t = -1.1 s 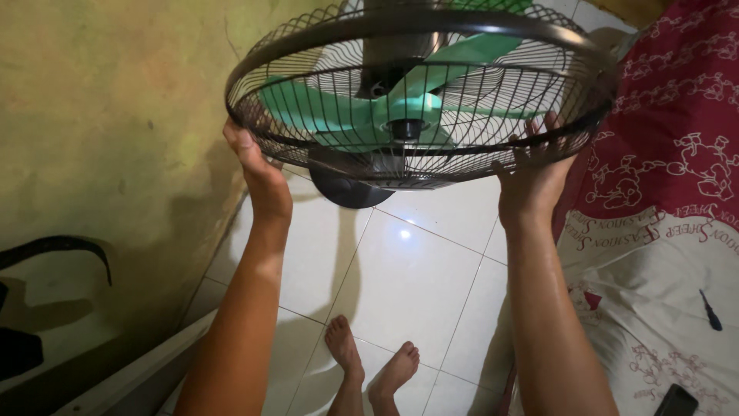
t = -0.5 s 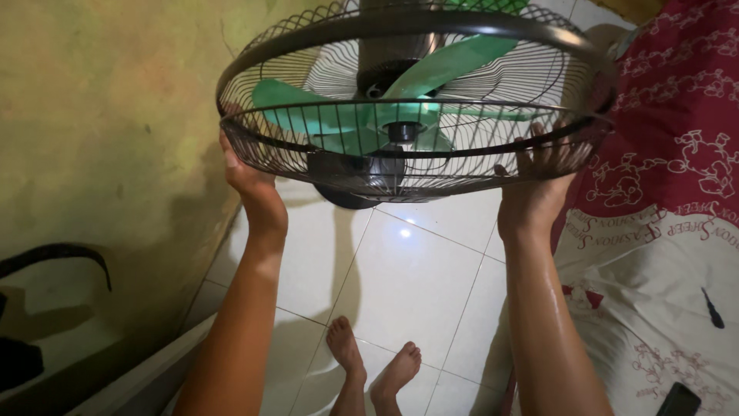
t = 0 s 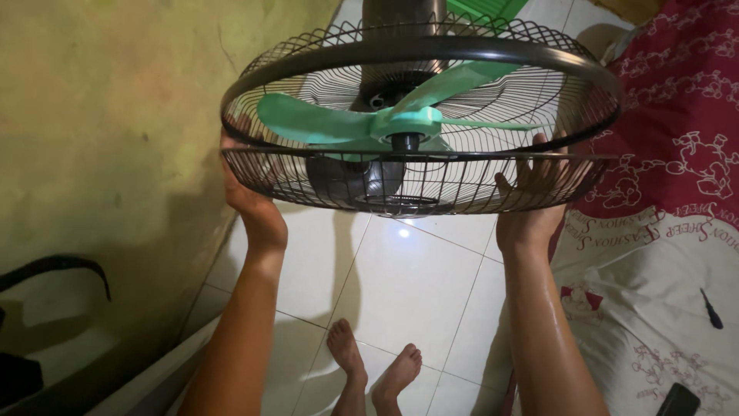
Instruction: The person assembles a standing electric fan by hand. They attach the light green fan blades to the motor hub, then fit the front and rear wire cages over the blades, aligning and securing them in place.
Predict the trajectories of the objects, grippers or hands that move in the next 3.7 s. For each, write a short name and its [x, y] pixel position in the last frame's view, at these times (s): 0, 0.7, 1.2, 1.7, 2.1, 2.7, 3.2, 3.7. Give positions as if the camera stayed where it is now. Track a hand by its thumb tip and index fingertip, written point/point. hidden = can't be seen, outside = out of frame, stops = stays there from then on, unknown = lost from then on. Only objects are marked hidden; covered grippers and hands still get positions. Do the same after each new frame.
black front wire fan cage: [413, 181] [416, 182] [415, 178] [416, 181] [412, 177] [413, 185] [403, 173] [399, 151]
left hand: [225, 161]/[234, 118] [217, 161]/[232, 120] [226, 159]/[232, 122] [219, 161]/[234, 120] [227, 161]/[238, 123] [222, 163]/[227, 123] [210, 165]/[225, 124] [204, 153]/[240, 120]
right hand: [571, 170]/[558, 140] [572, 173]/[554, 142] [570, 170]/[554, 144] [583, 174]/[558, 141] [567, 169]/[549, 143] [571, 176]/[553, 142] [572, 169]/[550, 140] [581, 158]/[559, 125]

